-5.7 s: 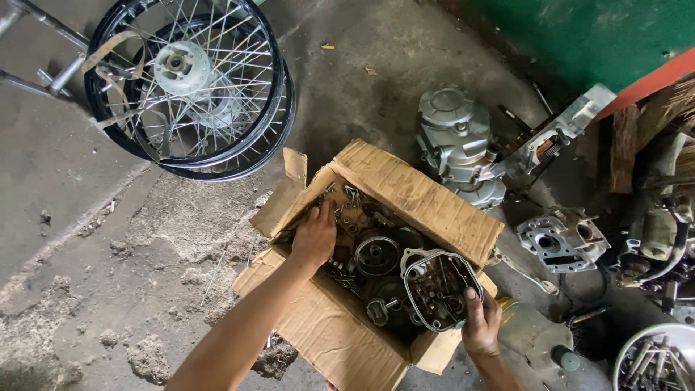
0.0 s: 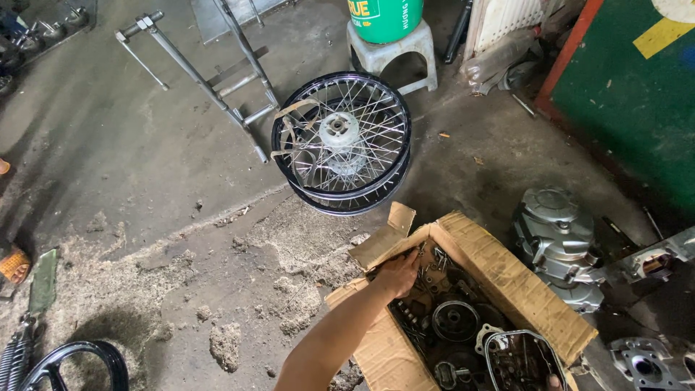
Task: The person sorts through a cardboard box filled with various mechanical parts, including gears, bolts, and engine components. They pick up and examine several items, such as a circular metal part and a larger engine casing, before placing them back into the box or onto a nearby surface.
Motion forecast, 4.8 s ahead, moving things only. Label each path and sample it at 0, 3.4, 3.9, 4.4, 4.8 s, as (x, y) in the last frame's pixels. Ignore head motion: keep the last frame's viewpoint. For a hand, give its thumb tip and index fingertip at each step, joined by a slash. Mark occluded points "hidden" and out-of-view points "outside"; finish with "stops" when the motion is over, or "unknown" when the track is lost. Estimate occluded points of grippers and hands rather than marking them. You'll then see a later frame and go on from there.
left hand: (408, 277)/(416, 260) (475, 290)/(483, 277) (527, 380)/(567, 312) (521, 379)/(562, 313) (521, 381)/(561, 313)

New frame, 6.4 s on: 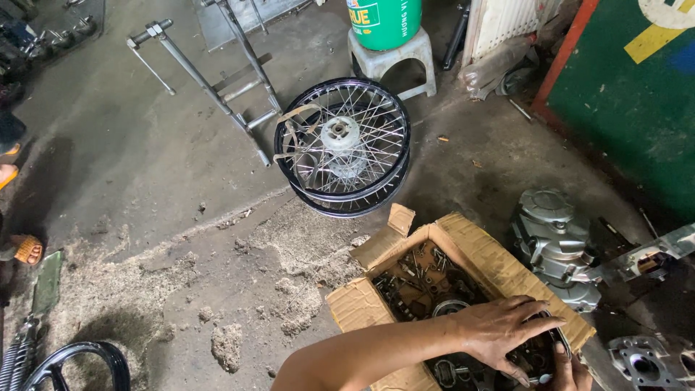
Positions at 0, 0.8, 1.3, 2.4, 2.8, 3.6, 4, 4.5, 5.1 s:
left hand: (522, 386)/(559, 318) (519, 385)/(559, 321) (511, 356)/(535, 318) (392, 296)/(396, 290) (382, 299)/(390, 296) (415, 285)/(427, 269) (422, 283)/(436, 267) (417, 282)/(434, 264) (406, 282)/(419, 263)
right hand: (550, 356)/(557, 345) (560, 351)/(551, 343) (567, 359)/(553, 363) (574, 374)/(551, 378) (574, 374)/(552, 375) (577, 376)/(554, 372) (575, 377)/(553, 379) stops

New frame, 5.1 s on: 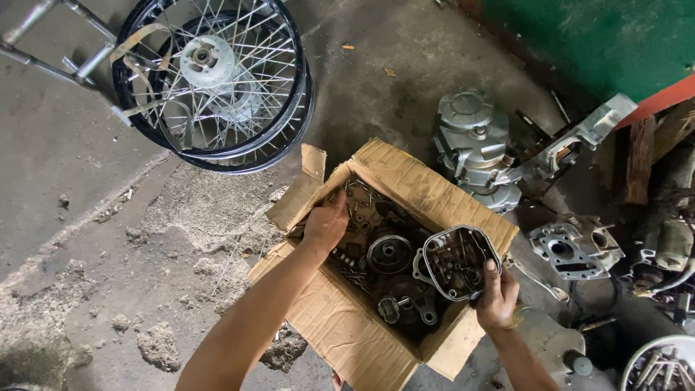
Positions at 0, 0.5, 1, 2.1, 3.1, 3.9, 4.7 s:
left hand: (335, 217)/(344, 193) (342, 213)/(355, 192) (341, 219)/(367, 200) (333, 217)/(348, 198) (356, 197)/(354, 198) (350, 181)/(349, 177) (336, 218)/(334, 224)

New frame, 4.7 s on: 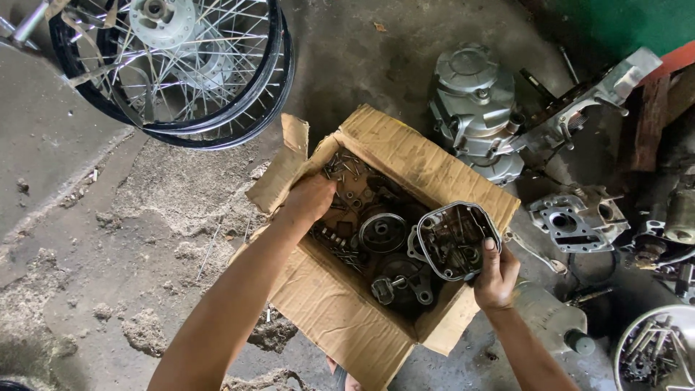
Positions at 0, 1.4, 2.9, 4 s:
left hand: (325, 193)/(323, 200) (318, 204)/(328, 189) (322, 202)/(331, 183) (387, 204)/(396, 201)

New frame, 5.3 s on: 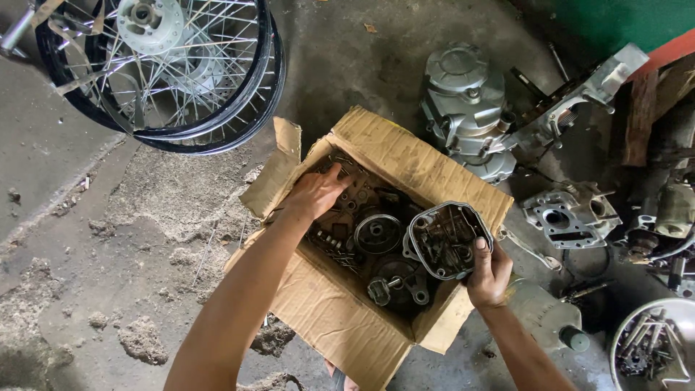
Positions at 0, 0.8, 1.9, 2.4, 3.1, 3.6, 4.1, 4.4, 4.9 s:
left hand: (331, 187)/(351, 179) (327, 190)/(343, 179) (327, 209)/(332, 202) (327, 255)/(328, 256) (315, 234)/(317, 239) (317, 202)/(320, 204) (317, 188)/(315, 188) (306, 191)/(309, 192) (314, 179)/(318, 176)

